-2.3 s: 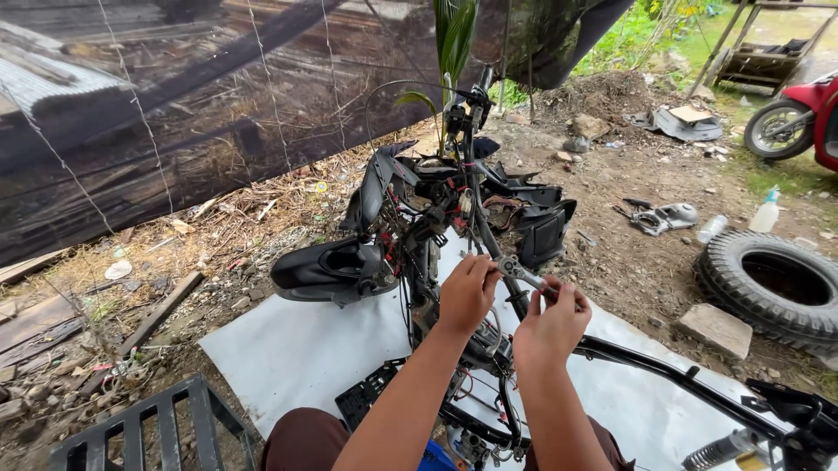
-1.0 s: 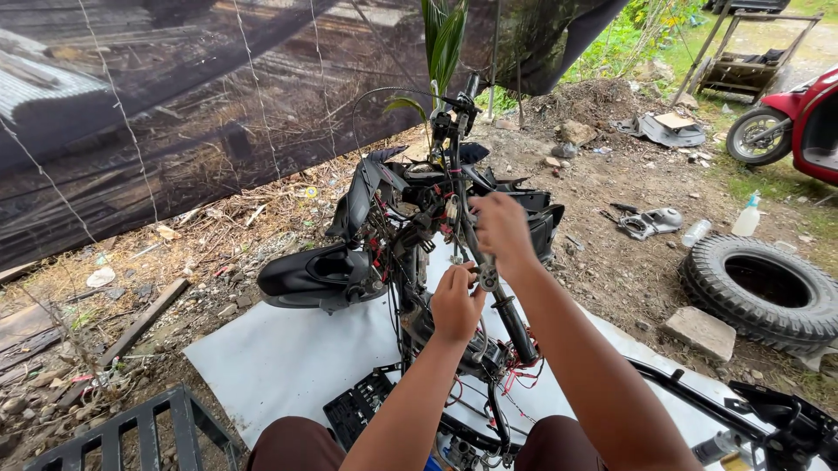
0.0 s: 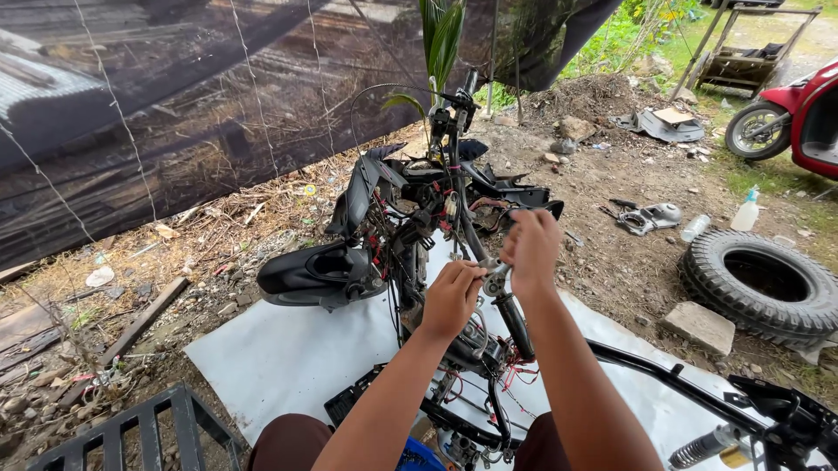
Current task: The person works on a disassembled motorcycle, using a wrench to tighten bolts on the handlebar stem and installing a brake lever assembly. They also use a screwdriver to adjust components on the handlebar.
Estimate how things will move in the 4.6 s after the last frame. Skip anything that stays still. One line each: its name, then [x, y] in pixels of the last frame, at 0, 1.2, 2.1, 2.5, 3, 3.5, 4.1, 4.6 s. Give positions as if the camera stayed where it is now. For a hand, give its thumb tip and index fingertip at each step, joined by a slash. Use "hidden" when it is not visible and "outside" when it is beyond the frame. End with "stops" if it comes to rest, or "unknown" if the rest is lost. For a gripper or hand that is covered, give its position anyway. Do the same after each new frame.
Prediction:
ratchet wrench with red-black handle: [505, 262] [515, 289] [479, 261] [498, 262] [464, 248] [476, 253] [492, 259] hidden
left hand: [479, 278]/[482, 271] [484, 281]/[466, 284] [470, 282]/[473, 267] [477, 278]/[479, 273] [476, 280]/[472, 275] [471, 282]/[469, 273] [476, 280]/[479, 272] [479, 288]/[477, 266]
right hand: [518, 213]/[528, 223] [532, 266]/[546, 277] [485, 207]/[499, 214] [512, 214]/[529, 220] [455, 206]/[472, 213] [403, 321]/[425, 307] [513, 213]/[518, 226] [410, 321]/[433, 300]

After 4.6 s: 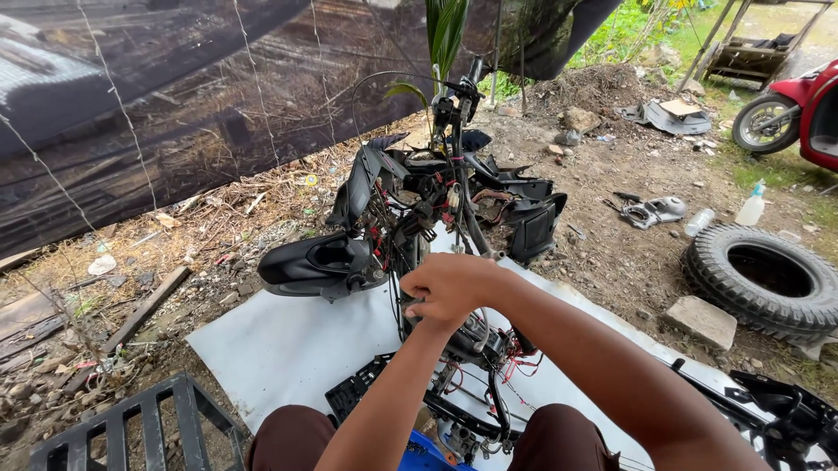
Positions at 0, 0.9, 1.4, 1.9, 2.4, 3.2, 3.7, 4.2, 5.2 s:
ratchet wrench with red-black handle: hidden hidden [504, 257] [464, 241] hidden hidden [471, 238] hidden hidden
left hand: [481, 279]/[479, 257] [480, 278]/[477, 270] [491, 275]/[491, 268] [491, 273]/[487, 265] [474, 280]/[472, 271] [475, 276]/[475, 257] [483, 275]/[481, 266] [456, 267]/[467, 255] [482, 275]/[477, 264]
right hand: [411, 311]/[435, 291] [413, 260]/[442, 250] [498, 194]/[505, 210] [447, 219]/[480, 225] [400, 261]/[426, 254] [405, 305]/[427, 287] [461, 197]/[478, 210] [406, 289]/[431, 274] [415, 253]/[437, 249]

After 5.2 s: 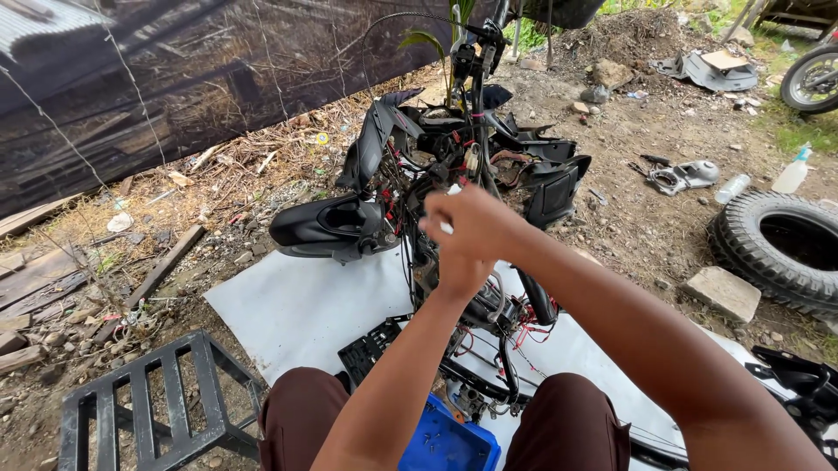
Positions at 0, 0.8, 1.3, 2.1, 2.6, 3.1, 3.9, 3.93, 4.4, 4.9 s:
ratchet wrench with red-black handle: hidden hidden hidden hidden [512, 216] [505, 215] [493, 213] [493, 213] hidden hidden
left hand: [499, 243]/[494, 231] [504, 245]/[502, 235] [502, 245]/[501, 235] [501, 251]/[507, 236] [507, 247]/[506, 237] [497, 258]/[493, 246] [501, 250]/[500, 239] [499, 250]/[498, 239] [499, 251]/[496, 239] [457, 240]/[474, 231]
right hand: [428, 219]/[451, 216] [459, 190]/[475, 197] [439, 220]/[456, 223] [415, 300]/[435, 284] [512, 157]/[514, 180] [422, 279]/[455, 257] [484, 180]/[504, 200] [472, 188]/[494, 205] [418, 248]/[450, 236] [420, 269]/[438, 249]

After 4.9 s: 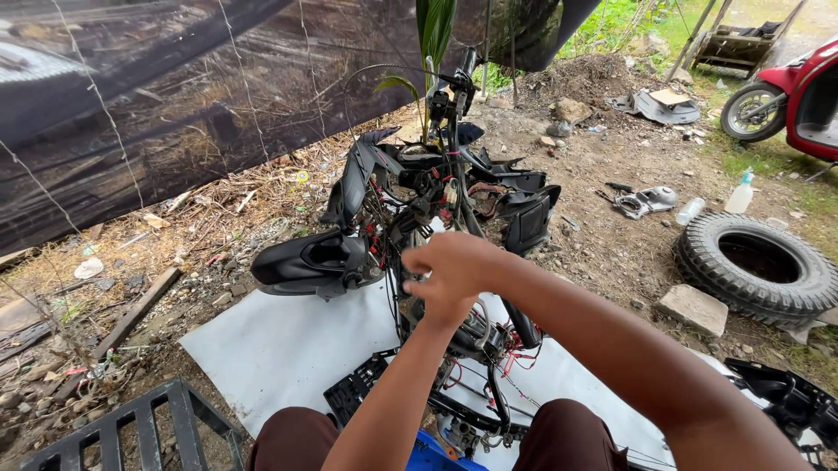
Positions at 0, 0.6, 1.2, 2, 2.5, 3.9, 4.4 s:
ratchet wrench with red-black handle: hidden [498, 240] hidden hidden [522, 249] [527, 265] [526, 274]
left hand: [444, 263]/[459, 254] [482, 264]/[478, 255] [467, 269]/[478, 254] [481, 276]/[481, 252] [486, 267]/[480, 260] [472, 269]/[477, 259] [487, 266]/[470, 266]
right hand: [411, 289]/[427, 271] [488, 179]/[491, 195] [422, 330]/[439, 309] [408, 323]/[424, 305] [498, 178]/[506, 197] [519, 199]/[523, 218] [519, 209]/[526, 229]

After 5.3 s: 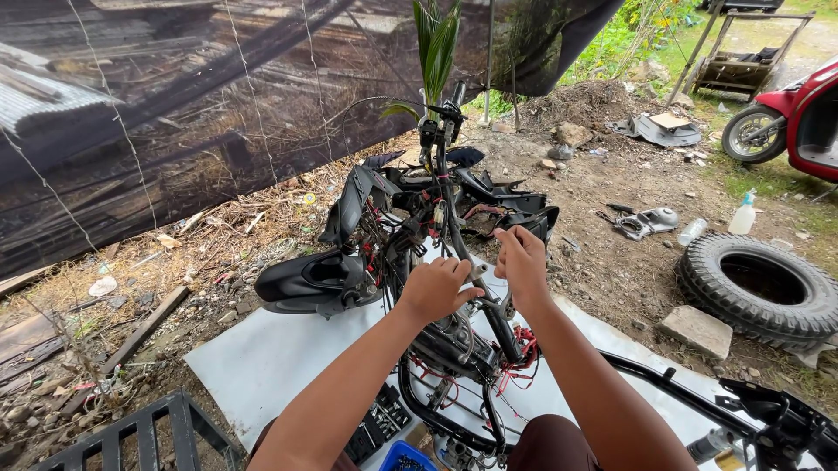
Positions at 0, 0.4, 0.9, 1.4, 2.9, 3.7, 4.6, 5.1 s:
ratchet wrench with red-black handle: [508, 290] [508, 291] [508, 293] [508, 295] [502, 313] [401, 452] outside [450, 434]
left hand: [477, 289]/[460, 277] [471, 283]/[460, 279] [473, 284]/[461, 276] [470, 280]/[459, 278] [449, 274]/[448, 271] [359, 391]/[360, 397] [385, 470]/[377, 468] [456, 423]/[447, 427]
right hand: [500, 230]/[508, 249] [498, 231]/[505, 249] [498, 234]/[507, 252] [500, 235]/[510, 255] [498, 250]/[510, 273] [375, 405]/[384, 415] [424, 428]/[427, 437] [471, 409]/[463, 419]

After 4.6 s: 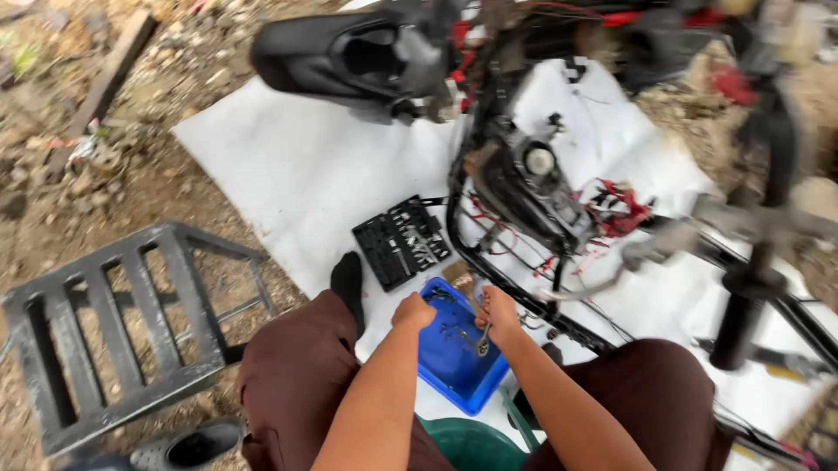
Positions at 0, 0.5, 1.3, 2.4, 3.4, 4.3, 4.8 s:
ratchet wrench with red-black handle: [486, 332] [535, 326] [732, 273] [683, 242] [588, 273] [506, 280] [522, 319]
left hand: [432, 310]/[421, 303] [565, 340]/[541, 328] [738, 282]/[722, 295] [692, 255]/[678, 256] [610, 275]/[590, 277] [506, 290]/[504, 298] [551, 330]/[545, 315]
right hand: [484, 286]/[487, 296] [556, 291]/[545, 302] [742, 353]/[731, 347] [626, 313]/[625, 312] [655, 285]/[645, 280] [524, 288]/[515, 287] [539, 294]/[524, 299]

